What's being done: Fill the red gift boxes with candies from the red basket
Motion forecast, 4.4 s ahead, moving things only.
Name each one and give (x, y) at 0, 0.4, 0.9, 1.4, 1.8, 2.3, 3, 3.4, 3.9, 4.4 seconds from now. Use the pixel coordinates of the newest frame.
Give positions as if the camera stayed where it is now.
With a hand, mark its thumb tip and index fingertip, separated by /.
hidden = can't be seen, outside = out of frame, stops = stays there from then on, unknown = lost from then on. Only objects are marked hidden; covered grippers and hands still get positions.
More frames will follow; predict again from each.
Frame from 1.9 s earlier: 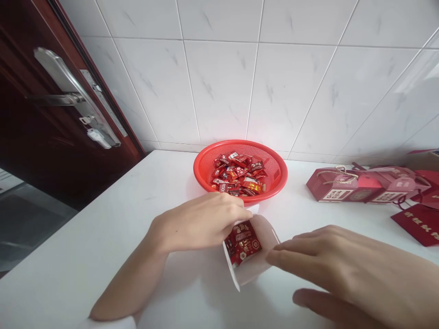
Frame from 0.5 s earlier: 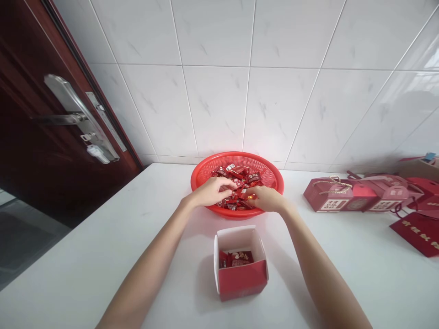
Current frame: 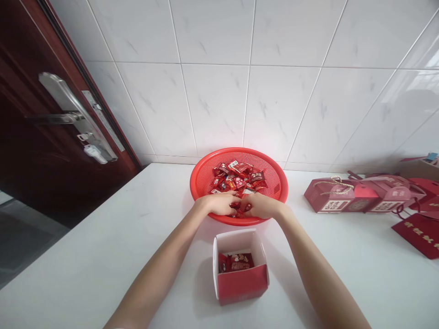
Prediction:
red wrapped candy: (239, 206) (239, 205) (241, 183) (242, 185) (246, 182) (246, 186) (248, 183) stops
left hand: (235, 214)/(242, 211) (234, 211)/(237, 214) (242, 186)/(248, 177) (242, 187)/(242, 183) (245, 189)/(248, 184) (244, 192)/(248, 186) (244, 187)/(248, 181) (243, 188)/(248, 183) (242, 189)/(247, 186) (249, 201)/(246, 188)
right hand: (243, 216)/(239, 215) (242, 215)/(240, 216) (238, 193)/(241, 186) (240, 191)/(250, 197) (244, 188)/(249, 194) (242, 192)/(253, 198) (243, 191)/(251, 196) (244, 186)/(248, 196) (242, 194)/(250, 200) (250, 178)/(256, 197)

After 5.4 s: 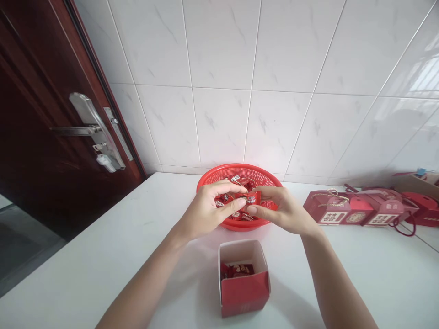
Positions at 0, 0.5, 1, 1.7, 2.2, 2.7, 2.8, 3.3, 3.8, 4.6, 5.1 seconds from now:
red wrapped candy: (250, 198) (251, 196) (252, 199) (253, 198) (254, 200) (255, 201) (254, 200) (254, 199) (253, 194) (245, 253) hidden
left hand: (247, 199)/(250, 194) (249, 198)/(254, 202) (248, 198)/(248, 208) (246, 194)/(240, 213) (248, 196)/(243, 214) (253, 202)/(252, 199) (252, 203)/(252, 196) (251, 203)/(257, 195) (246, 188)/(255, 192) (228, 257)/(230, 276) (225, 246)/(235, 257)
right hand: (244, 208)/(250, 213) (248, 204)/(255, 213) (246, 208)/(251, 214) (253, 208)/(256, 215) (255, 212)/(259, 218) (254, 209)/(259, 218) (252, 208)/(255, 213) (255, 202)/(256, 201) (259, 198)/(263, 199) (254, 251)/(253, 258) (261, 242)/(257, 245)

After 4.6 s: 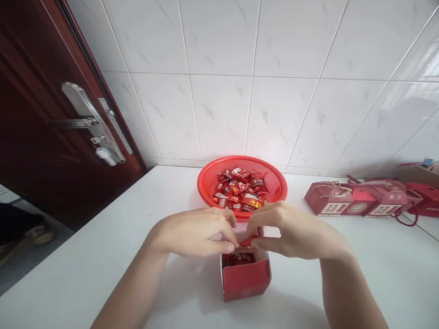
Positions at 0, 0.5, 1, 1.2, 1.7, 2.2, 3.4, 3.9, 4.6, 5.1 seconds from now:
red gift box with rounded flaps: (246, 271) (248, 268) (246, 263) (247, 264) (245, 264) (243, 261) (241, 262) (243, 263) (237, 268) (232, 267)
left hand: (229, 246)/(231, 264) (226, 236)/(236, 246) (226, 245)/(229, 254) (243, 265)/(231, 262) (236, 263)/(231, 251) (220, 228)/(216, 236) (231, 249)/(226, 240) (238, 237)/(224, 241) (238, 255)/(226, 248) (239, 258)/(235, 246)
right hand: (255, 241)/(254, 247) (262, 232)/(258, 235) (268, 231)/(267, 231) (269, 231)/(268, 234) (262, 238)/(266, 246) (264, 244)/(260, 261) (264, 248)/(255, 256) (263, 251)/(261, 254) (258, 261)/(256, 254) (252, 265)/(251, 256)

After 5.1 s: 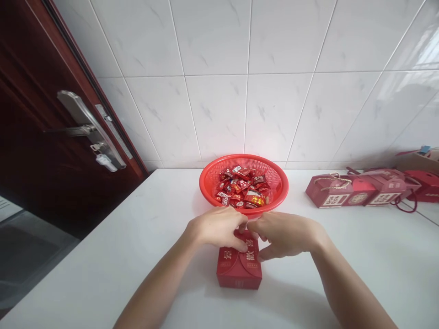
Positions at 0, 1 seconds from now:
left hand: (246, 253)/(240, 242) (258, 243)/(234, 237)
right hand: (259, 259)/(257, 250) (239, 285)/(245, 230)

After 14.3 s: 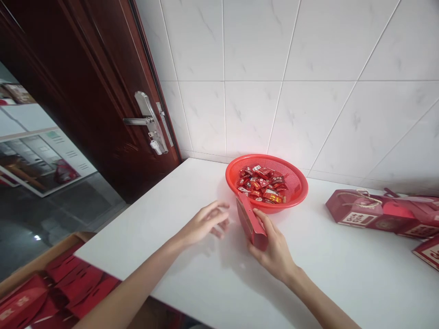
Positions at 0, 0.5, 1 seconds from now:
right hand: (250, 240)/(252, 211) (261, 235)/(264, 218) (261, 236)/(265, 216)

